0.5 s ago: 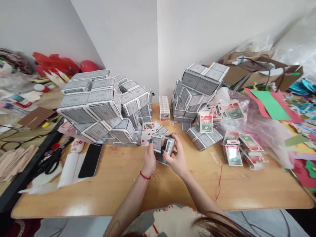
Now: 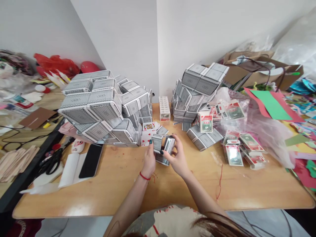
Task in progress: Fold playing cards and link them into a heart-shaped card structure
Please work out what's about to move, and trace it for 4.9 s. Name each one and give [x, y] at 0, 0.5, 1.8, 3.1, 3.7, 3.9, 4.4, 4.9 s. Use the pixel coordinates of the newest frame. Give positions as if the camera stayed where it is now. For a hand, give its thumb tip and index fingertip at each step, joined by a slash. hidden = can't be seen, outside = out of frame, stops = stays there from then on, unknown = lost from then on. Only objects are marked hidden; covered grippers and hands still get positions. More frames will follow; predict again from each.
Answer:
small L-shaped structure of folded playing cards: [162, 148] [162, 148] [161, 152] [161, 152] [161, 151] [161, 151] [160, 152] [162, 157]
left hand: [151, 143]/[157, 140] [154, 142]/[154, 136] [155, 143]/[156, 144] [156, 142]/[157, 143] [155, 141]/[157, 142] [155, 142]/[156, 142] [156, 142]/[157, 143] [162, 144]/[162, 145]

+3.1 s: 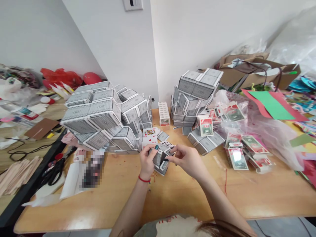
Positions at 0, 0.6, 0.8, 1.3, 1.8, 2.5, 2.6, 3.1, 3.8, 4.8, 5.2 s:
small L-shaped structure of folded playing cards: [162, 158] [162, 158] [161, 158] [161, 159] [163, 164] [167, 162] [167, 162] [165, 161] [167, 159] [162, 152] [161, 159]
left hand: [156, 149]/[158, 149] [156, 148]/[157, 148] [156, 148]/[157, 148] [157, 148]/[157, 149] [163, 150]/[163, 151] [167, 155]/[165, 143] [166, 155]/[167, 144] [155, 150]/[159, 142] [165, 159]/[161, 149] [158, 144]/[159, 142] [158, 145]/[160, 148]
right hand: [168, 158]/[170, 156] [167, 155]/[165, 156] [167, 154]/[165, 155] [165, 155]/[167, 150] [165, 161]/[159, 146] [172, 147]/[166, 140] [172, 147]/[166, 140] [173, 156]/[169, 141] [171, 159]/[168, 150] [169, 143]/[169, 135] [168, 150]/[164, 142]

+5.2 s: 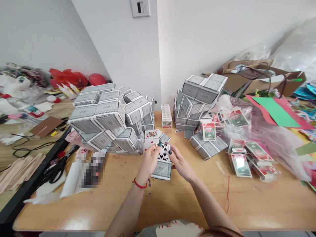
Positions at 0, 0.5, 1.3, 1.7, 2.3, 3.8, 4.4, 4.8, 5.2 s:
small L-shaped structure of folded playing cards: [163, 161] [164, 154] [165, 156] [168, 152] [172, 149] [175, 146] [177, 147] stops
left hand: [160, 148]/[162, 151] [164, 147]/[165, 146] [159, 149]/[161, 150] [166, 153]/[161, 145] [169, 159]/[165, 145] [166, 153]/[165, 144] [165, 155]/[167, 147] [164, 154]/[166, 150] [166, 154]/[168, 150]
right hand: [170, 152]/[167, 144] [168, 155]/[166, 144] [165, 156]/[162, 148] [170, 152]/[167, 144] [173, 156]/[169, 145] [173, 158]/[169, 148] [173, 158]/[172, 149] stops

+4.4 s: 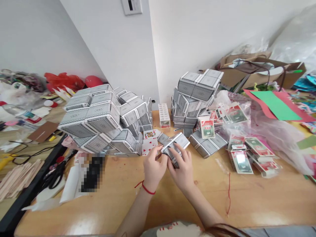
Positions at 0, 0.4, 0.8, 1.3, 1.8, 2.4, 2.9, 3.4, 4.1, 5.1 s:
small L-shaped structure of folded playing cards: [174, 147] [175, 146] [175, 146] [175, 146] [165, 158] [165, 159] [163, 155] [162, 159] [164, 160] [169, 159]
left hand: [163, 155]/[164, 148] [162, 155]/[164, 151] [163, 155]/[165, 151] [166, 156]/[164, 146] [160, 154]/[156, 146] [161, 155]/[156, 149] [161, 160]/[152, 152] [151, 149]/[158, 146] [156, 153]/[158, 149] [167, 160]/[164, 141]
right hand: [171, 159]/[169, 149] [171, 160]/[169, 151] [173, 159]/[170, 152] [172, 158]/[170, 152] [171, 163]/[168, 149] [170, 165]/[165, 151] [180, 158]/[180, 146] [183, 151]/[178, 142] [175, 153]/[177, 142] [173, 166]/[175, 144]

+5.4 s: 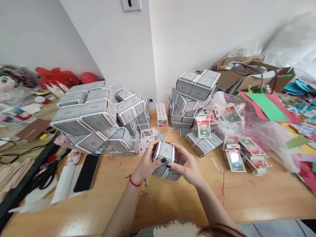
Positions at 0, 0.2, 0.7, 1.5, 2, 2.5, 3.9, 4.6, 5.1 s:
small L-shaped structure of folded playing cards: [165, 160] [166, 159] [162, 154] [165, 156] [165, 151] [166, 154] [167, 163] [164, 158] [170, 159]
left hand: [166, 160]/[163, 142] [168, 160]/[165, 143] [151, 150]/[150, 140] [161, 163]/[161, 149] [163, 162]/[163, 144] [163, 161]/[165, 149] [167, 158]/[167, 146] [153, 148]/[155, 144] [168, 159]/[164, 144]
right hand: [171, 165]/[170, 145] [171, 165]/[171, 145] [170, 164]/[177, 137] [168, 163]/[168, 147] [169, 160]/[165, 144] [170, 160]/[169, 151] [172, 155]/[170, 144] [172, 158]/[171, 145] [175, 158]/[174, 145]

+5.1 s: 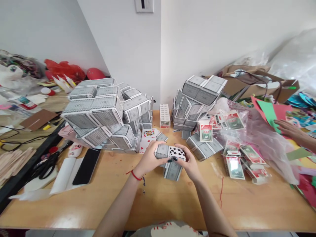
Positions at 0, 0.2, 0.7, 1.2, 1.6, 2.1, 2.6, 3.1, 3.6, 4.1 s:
small L-shaped structure of folded playing cards: [171, 160] [171, 161] [169, 163] [167, 161] [169, 162] [167, 158] [167, 158] [167, 158] [169, 170] [166, 162]
left hand: [169, 159]/[166, 144] [169, 160]/[167, 150] [166, 160]/[163, 154] [161, 157]/[158, 153] [163, 155]/[160, 154] [158, 154]/[157, 148] [157, 153]/[159, 147] [158, 152]/[161, 146] [145, 157]/[145, 154] [153, 166]/[148, 154]
right hand: [176, 159]/[176, 147] [174, 162]/[175, 146] [172, 163]/[173, 156] [176, 158]/[176, 153] [177, 154]/[176, 152] [175, 153]/[174, 144] [169, 152]/[169, 143] [169, 152]/[169, 144] [174, 163]/[175, 152] [176, 156]/[180, 146]

